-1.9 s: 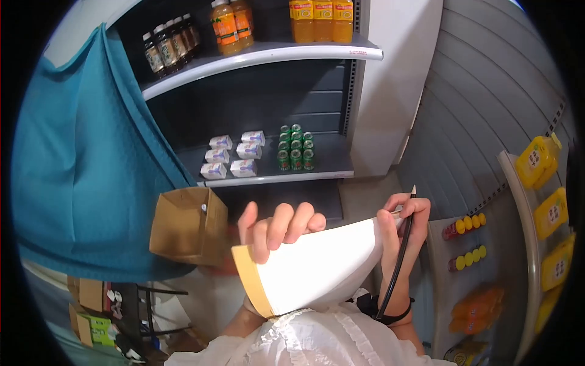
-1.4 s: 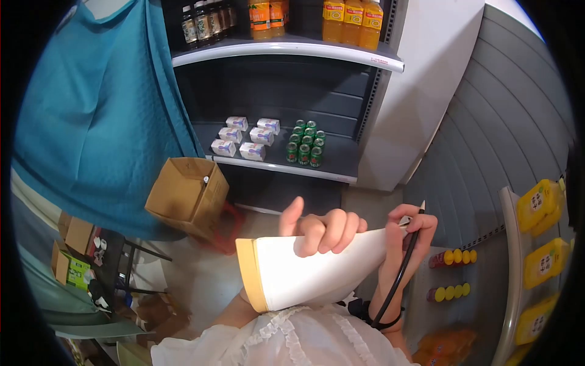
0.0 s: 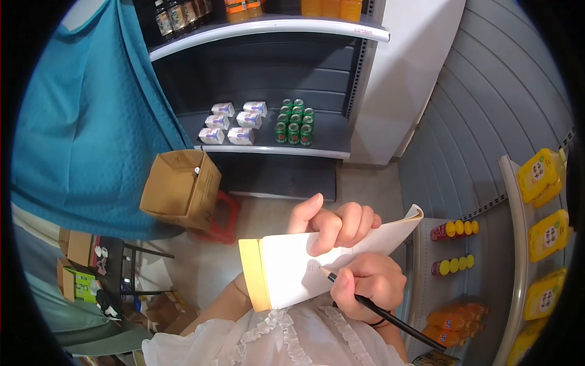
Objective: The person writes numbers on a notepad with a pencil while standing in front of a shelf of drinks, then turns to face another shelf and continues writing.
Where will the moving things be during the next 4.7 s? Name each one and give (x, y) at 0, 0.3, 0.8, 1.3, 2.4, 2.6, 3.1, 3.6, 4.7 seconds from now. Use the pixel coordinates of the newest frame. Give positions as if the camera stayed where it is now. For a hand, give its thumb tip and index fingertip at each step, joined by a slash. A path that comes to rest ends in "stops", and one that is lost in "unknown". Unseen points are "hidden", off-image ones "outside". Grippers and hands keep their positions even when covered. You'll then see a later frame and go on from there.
white notepad with yellow edge: (315, 263) (312, 274) (306, 275) (311, 274) (310, 284) (306, 284) (309, 284) (306, 287) (321, 279)
black pencil: (382, 312) (378, 321) (376, 322) (381, 321) (384, 331) (378, 332) (381, 330) (382, 330) (400, 319)
left hand: (318, 194)/(313, 249) (316, 206)/(311, 259) (307, 207)/(305, 259) (311, 206)/(306, 259) (313, 216)/(303, 269) (311, 220)/(302, 271) (313, 219)/(306, 272) (307, 222)/(303, 275) (315, 212)/(307, 263)
right hand: (331, 270)/(352, 287) (331, 281)/(349, 293) (332, 280)/(348, 294) (338, 279)/(354, 293) (338, 289)/(349, 304) (335, 292)/(349, 308) (335, 290)/(351, 303) (337, 291)/(355, 307) (363, 278)/(371, 292)

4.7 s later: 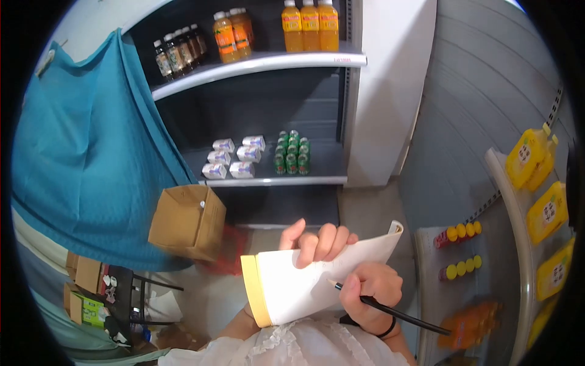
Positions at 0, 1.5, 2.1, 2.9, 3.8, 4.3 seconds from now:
black pencil: (390, 310) (375, 316) (374, 317) (390, 310) (388, 309) (390, 305)
left hand: (302, 221)/(299, 265) (290, 227)/(287, 269) unknown
right hand: (349, 275)/(359, 287) (327, 282)/(346, 297) (327, 280)/(346, 297) (340, 285)/(354, 290) (345, 274)/(361, 290) (351, 266)/(364, 285)

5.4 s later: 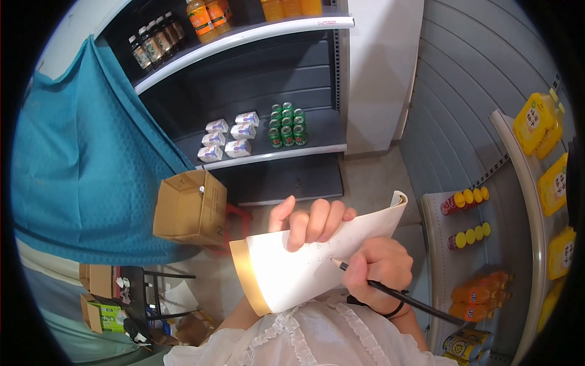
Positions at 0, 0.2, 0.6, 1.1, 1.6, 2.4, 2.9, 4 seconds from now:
white notepad with yellow edge: (308, 260) (307, 260) (308, 254) (294, 269) (291, 277) (301, 274) (307, 271) (299, 282)
black pencil: (398, 295) (419, 280) (412, 249) (404, 265) (372, 307) (385, 304) (390, 298) (388, 309)
left hand: (294, 199)/(290, 248) (294, 196)/(289, 247) (287, 186)/(281, 235) (293, 197)/(298, 250) (296, 205)/(301, 254) unknown
right hand: (348, 253)/(365, 276) (399, 265)/(405, 253) (402, 203)/(378, 186) (380, 217)/(366, 210) (325, 291)/(346, 294) (329, 273)/(354, 284) (339, 265)/(357, 278) (339, 274)/(355, 289)

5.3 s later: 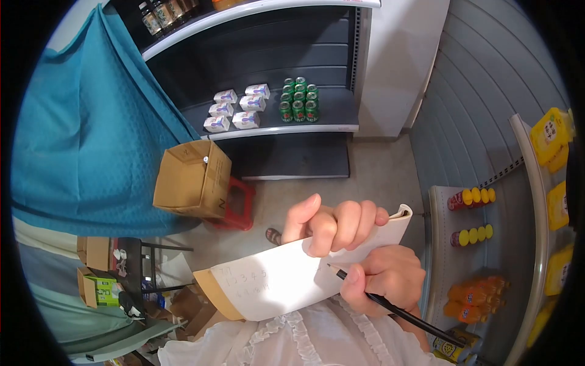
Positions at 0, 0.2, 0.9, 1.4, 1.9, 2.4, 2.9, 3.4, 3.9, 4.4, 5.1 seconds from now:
white notepad with yellow edge: (301, 272) (299, 273) (305, 264) (311, 253) (308, 258) (300, 258) (311, 266) (307, 263) hidden hidden (306, 255)
black pencil: (395, 308) (393, 311) (402, 298) (411, 290) (415, 290) (429, 283) (413, 296) (406, 297) (411, 289) (414, 289) (420, 282)
left hand: (313, 201)/(313, 248) (312, 203)/(312, 252) (318, 193)/(317, 239) (323, 180)/(322, 232) (320, 185)/(320, 233) (311, 182)/(312, 233) (314, 192)/(315, 241) (311, 192)/(311, 241) unknown
right hand: (343, 267)/(367, 284) (340, 269)/(364, 286) (354, 257)/(375, 276) (361, 245)/(383, 267) (360, 251)/(379, 270) (369, 250)/(392, 260) (365, 258)/(386, 275) (353, 257)/(373, 271) (365, 249)/(383, 264) (368, 248)/(389, 268) (368, 243)/(388, 264)

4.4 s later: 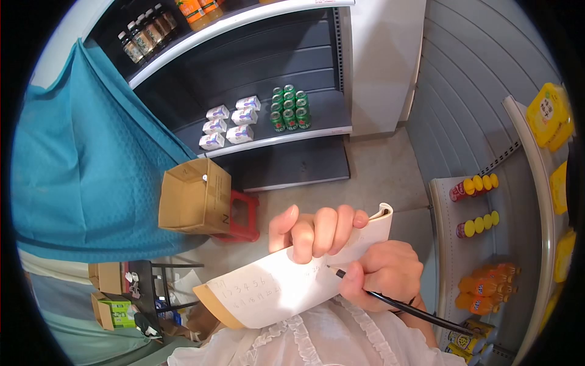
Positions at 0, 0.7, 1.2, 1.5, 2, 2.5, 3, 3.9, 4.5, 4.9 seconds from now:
white notepad with yellow edge: hidden (288, 277) (286, 284) (284, 287) (283, 290) (282, 295) (278, 298) (271, 303) (274, 294) (279, 291)
black pencil: (399, 305) (403, 300) (404, 301) (396, 305) (393, 308) (394, 312) (390, 312) (392, 320) (395, 308) (397, 300)
right hand: (349, 266)/(373, 284) (347, 263)/(369, 283) (347, 264)/(369, 283) (346, 266)/(365, 286) (341, 265)/(361, 287) (341, 271)/(363, 292) (337, 267)/(360, 290) (339, 279)/(359, 300) (344, 264)/(364, 286) (347, 258)/(367, 281)

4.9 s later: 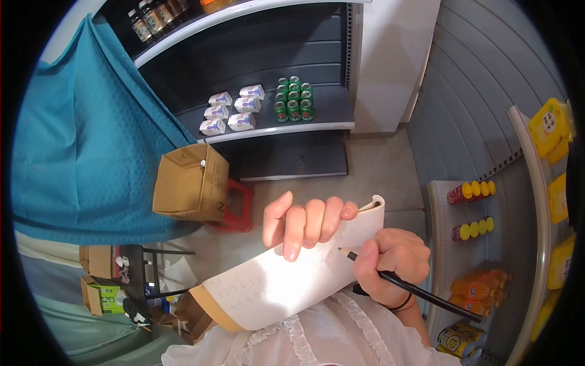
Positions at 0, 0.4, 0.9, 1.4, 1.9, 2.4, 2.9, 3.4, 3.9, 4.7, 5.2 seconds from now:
white notepad with yellow edge: (290, 276) (295, 274) (296, 271) (295, 269) (294, 258) (295, 265) (294, 262) (294, 259) (299, 258) (358, 230) (422, 232)
black pencil: (409, 287) (414, 285) (417, 281) (418, 279) (423, 258) (420, 266) (417, 266) (418, 263) (423, 263) (451, 284) (426, 347)
left hand: (287, 195)/(286, 258) (292, 194)/(290, 252) (293, 192)/(293, 246) (293, 189)/(293, 242) (293, 179)/(295, 227) (287, 188)/(293, 238) (288, 188)/(292, 236) (288, 185)/(292, 234) (293, 183)/(296, 232) (384, 159)/(362, 206) (474, 213)/(439, 223)
right hand: (360, 243)/(380, 268) (369, 239)/(388, 265) (369, 234)/(390, 261) (371, 232)/(389, 258) (367, 223)/(384, 235) (354, 234)/(384, 240) (363, 218)/(385, 245) (372, 215)/(389, 241) (378, 212)/(394, 239) (436, 238)/(434, 251) (449, 288)/(449, 302)

